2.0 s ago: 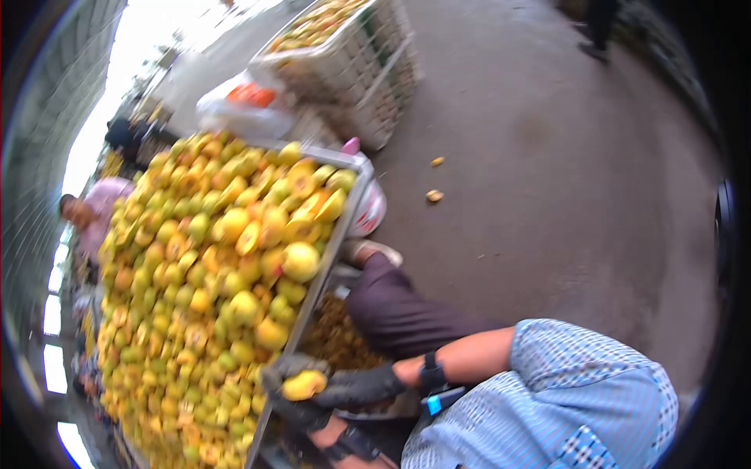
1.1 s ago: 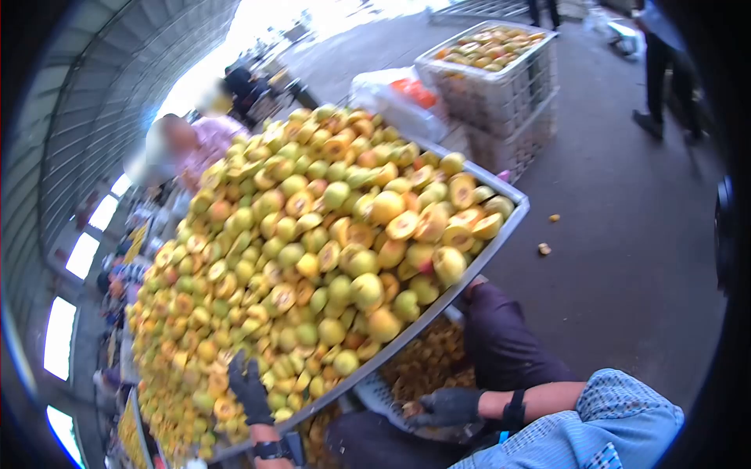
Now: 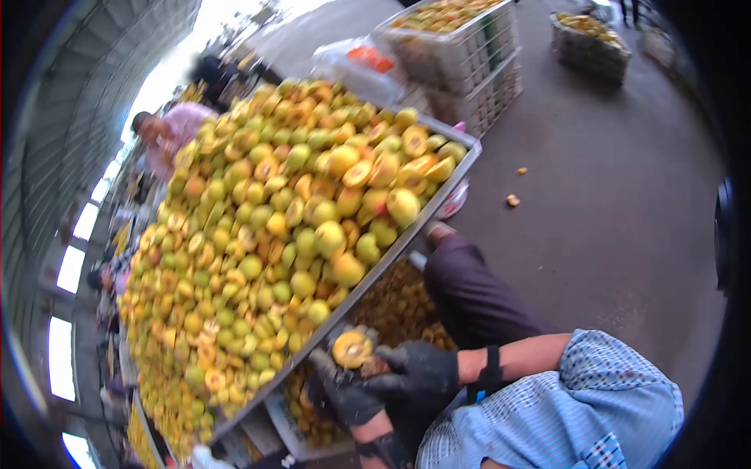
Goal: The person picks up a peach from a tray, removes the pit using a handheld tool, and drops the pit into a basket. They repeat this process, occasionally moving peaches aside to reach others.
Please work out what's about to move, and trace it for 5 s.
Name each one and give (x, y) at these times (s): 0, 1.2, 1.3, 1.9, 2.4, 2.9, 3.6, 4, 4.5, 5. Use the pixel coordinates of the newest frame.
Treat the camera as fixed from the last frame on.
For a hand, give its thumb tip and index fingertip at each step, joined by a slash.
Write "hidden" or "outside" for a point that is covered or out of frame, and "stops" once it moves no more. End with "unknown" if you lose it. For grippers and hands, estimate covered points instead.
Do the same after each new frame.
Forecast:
pitting tool with wire loop: (374, 367) (386, 336) (385, 342) (387, 341) (387, 333) (394, 323) (395, 360) (391, 355) (396, 345) (400, 296)
small yellow-green peach half: (352, 348) (363, 335) (360, 335) (364, 334) (367, 321) (379, 305) (384, 349) (295, 403) hidden hidden
yellow-orange peach half: (343, 159) (343, 159) (343, 159) (343, 159) (343, 159) (343, 159) (343, 159) (343, 159) (343, 159) (347, 186)
left hand: (325, 354)/(335, 342) (333, 328)/(351, 322) (331, 328)/(349, 323) (333, 333)/(354, 318) (340, 321)/(360, 308) (350, 289)/(372, 293) (362, 325)/(385, 334) (261, 396)/(258, 384) (370, 215)/(346, 180) (365, 201)/(356, 165)
right hand: (378, 386)/(378, 366) (383, 352)/(390, 347) (384, 354)/(390, 352) (382, 352)/(381, 356) (384, 342)/(379, 356) (389, 337)/(390, 353) (393, 371)/(392, 378) (399, 366)/(406, 359) (404, 353)/(411, 340) (398, 312)/(399, 308)

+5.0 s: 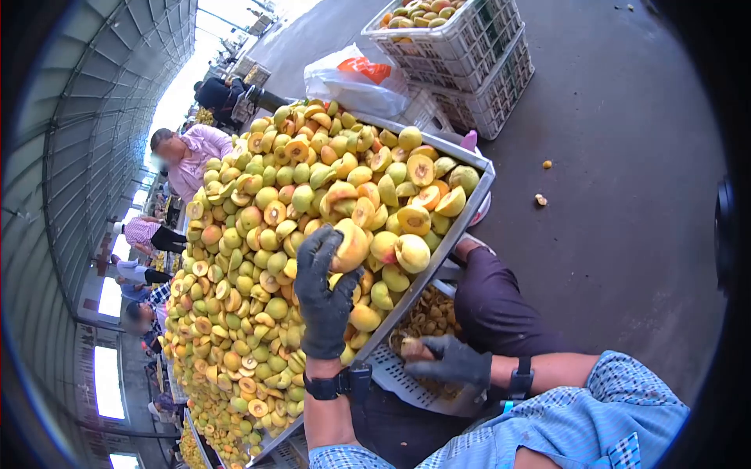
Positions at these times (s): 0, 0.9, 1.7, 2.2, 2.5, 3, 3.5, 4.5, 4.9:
pitting tool with wire loop: (413, 348) (401, 384) (402, 389) (403, 386) (408, 384) (410, 396) (402, 385) (413, 393) (419, 417)
yellow-orange peach half: (347, 246) (375, 381) (387, 387) (388, 383) (386, 382) (390, 387) (379, 372) (396, 374) (369, 367)
left hand: (364, 270)/(346, 238) (342, 387)/(357, 364) (350, 388)/(368, 369) (353, 383)/(365, 362) (351, 384)/(364, 363) (362, 383)/(370, 375) (348, 383)/(370, 360) (363, 366)/(396, 361) (328, 376)/(356, 359)
right hand: (410, 367)/(414, 358) (401, 400)/(407, 391) (402, 406)/(411, 393) (403, 403)/(411, 390) (407, 400)/(414, 389) (407, 411)/(418, 411) (399, 397)/(395, 398) (406, 416)/(403, 408) (427, 436)/(415, 429)

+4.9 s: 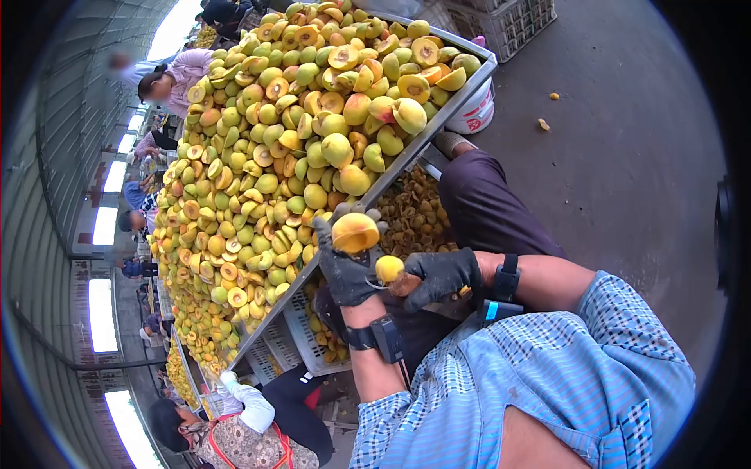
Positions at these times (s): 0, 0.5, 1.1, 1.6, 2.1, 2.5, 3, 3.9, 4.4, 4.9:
pitting tool with wire loop: (402, 284) (400, 287) (407, 211) (394, 243) (397, 256) (399, 257) (407, 253) (410, 283) (402, 276) (408, 264)
red-blushed peach half: (357, 109) (357, 109) (332, 144) (388, 271) (365, 248) (367, 242) (382, 224) (402, 250) (285, 307) (282, 317)
left hand: (309, 227)/(341, 212) (257, 235)/(249, 222) (342, 163)/(327, 137) (360, 271)/(378, 259) (339, 251)/(355, 232) (367, 241)/(356, 227) (361, 214)/(372, 208) (372, 224)/(400, 229) (270, 305)/(281, 288) (248, 302)/(245, 293)
right hand: (410, 308)/(397, 301) (416, 293)/(412, 289) (392, 233)/(390, 235) (392, 265)/(390, 257) (401, 275)/(397, 264) (397, 276)/(394, 270) (392, 279)/(386, 271) (417, 291)/(412, 290) (414, 287)/(412, 280) (425, 272)/(423, 264)

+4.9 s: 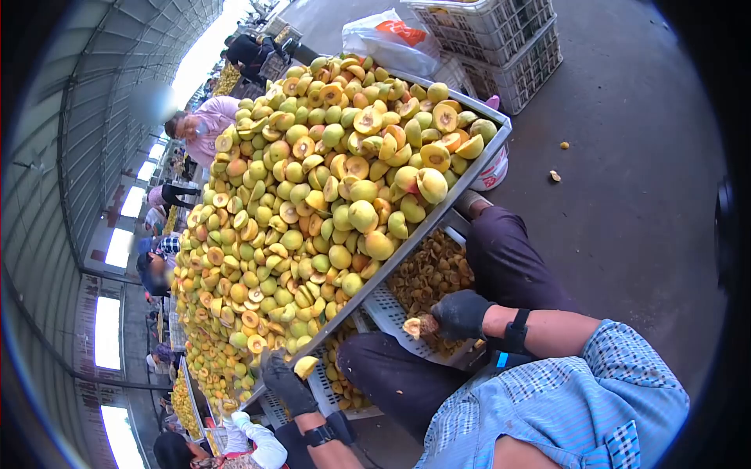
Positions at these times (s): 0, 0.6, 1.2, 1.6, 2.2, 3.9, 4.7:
pitting tool with wire loop: (427, 324) (426, 309) (425, 297) (417, 315) (414, 315) (428, 331) (426, 310)
yellow peach half: (368, 121) (375, 105) (298, 234) (366, 320) (393, 305) (323, 353) hidden
peach pit: (412, 327) (410, 310) (409, 294) hidden hidden hidden hidden
left hand: (273, 352)/(270, 343) (377, 127)/(378, 102) (299, 230)/(305, 218) (347, 325)/(353, 308) (368, 302)/(380, 284) (300, 352)/(300, 341) (440, 187)/(441, 160)
right hand: (442, 331)/(440, 323) (436, 316)/(435, 307) (429, 314)/(427, 301) (425, 333)/(423, 325) (409, 328)/(406, 315) (442, 340)/(441, 334) (441, 323)/(439, 317)

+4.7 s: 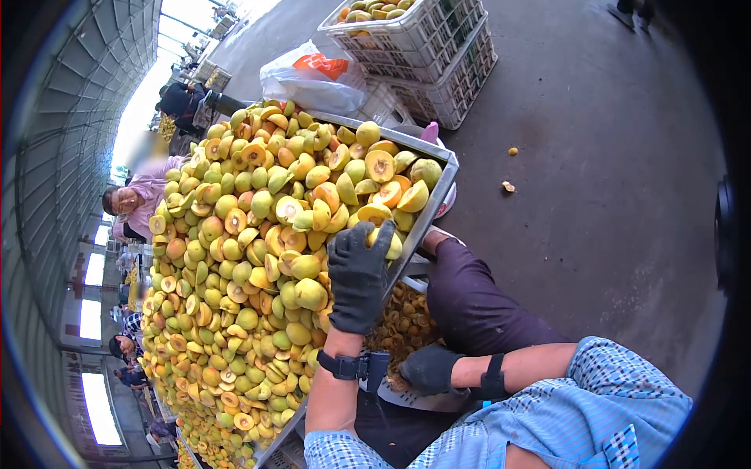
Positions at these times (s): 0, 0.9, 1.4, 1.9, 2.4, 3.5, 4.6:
pitting tool with wire loop: (399, 379) (391, 360) (383, 358) (381, 370) (380, 379) (379, 379) (376, 441)
large pale yellow peach half: (384, 242) (390, 388) (355, 399) (354, 388) (365, 378) (362, 374) (348, 443)
left hand: (386, 255)/(382, 226) (378, 396)/(369, 384) (331, 404)/(348, 384) (372, 383)/(348, 377) (335, 387)/(355, 365) (350, 387)/(348, 370) (310, 468)/(331, 439)
right hand: (417, 389)/(414, 381) (389, 387)/(388, 374) (377, 376)/(379, 361) (381, 386)/(386, 374) (378, 395)/(376, 370) (372, 389)/(369, 399) (375, 456)/(370, 447)

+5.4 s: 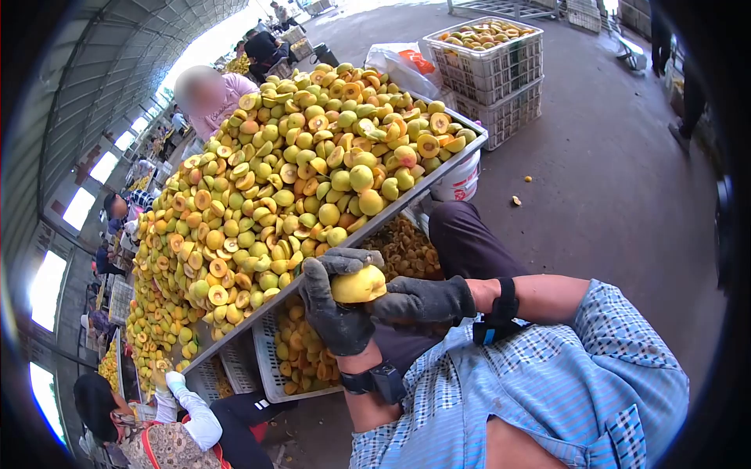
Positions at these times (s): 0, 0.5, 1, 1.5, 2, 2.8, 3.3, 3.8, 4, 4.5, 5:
pitting tool with wire loop: (371, 306) (361, 305) (387, 271) (424, 252) (390, 251) (365, 279) (358, 284) (357, 274) (361, 263) (392, 253) (392, 264)
large pale yellow peach half: (358, 284) (345, 283) (273, 327) hidden hidden hidden hidden hidden hidden hidden hidden
golden peach half: (370, 202) (370, 202) (370, 202) (370, 202) (351, 244) (345, 274) (335, 277) (334, 259) (340, 248) (381, 232) (299, 272)
left hand: (308, 265)/(349, 261) (298, 271)/(329, 265) (256, 321)/(247, 319) (374, 203)/(358, 193) (347, 251)/(341, 232) (313, 275)/(337, 253) (296, 279)/(325, 255) (297, 255)/(326, 238) (312, 247)/(335, 229) (345, 210)/(379, 217) (278, 262)/(290, 257)
right hand: (378, 309)/(379, 324) (361, 308)/(365, 328) (382, 278)/(385, 283) (424, 262)/(433, 263) (388, 262)/(393, 262) (361, 294)/(361, 271) (353, 299)/(354, 291) (352, 285)/(350, 294) (359, 274)/(353, 278) (391, 259)/(381, 271) (397, 272)/(401, 275)

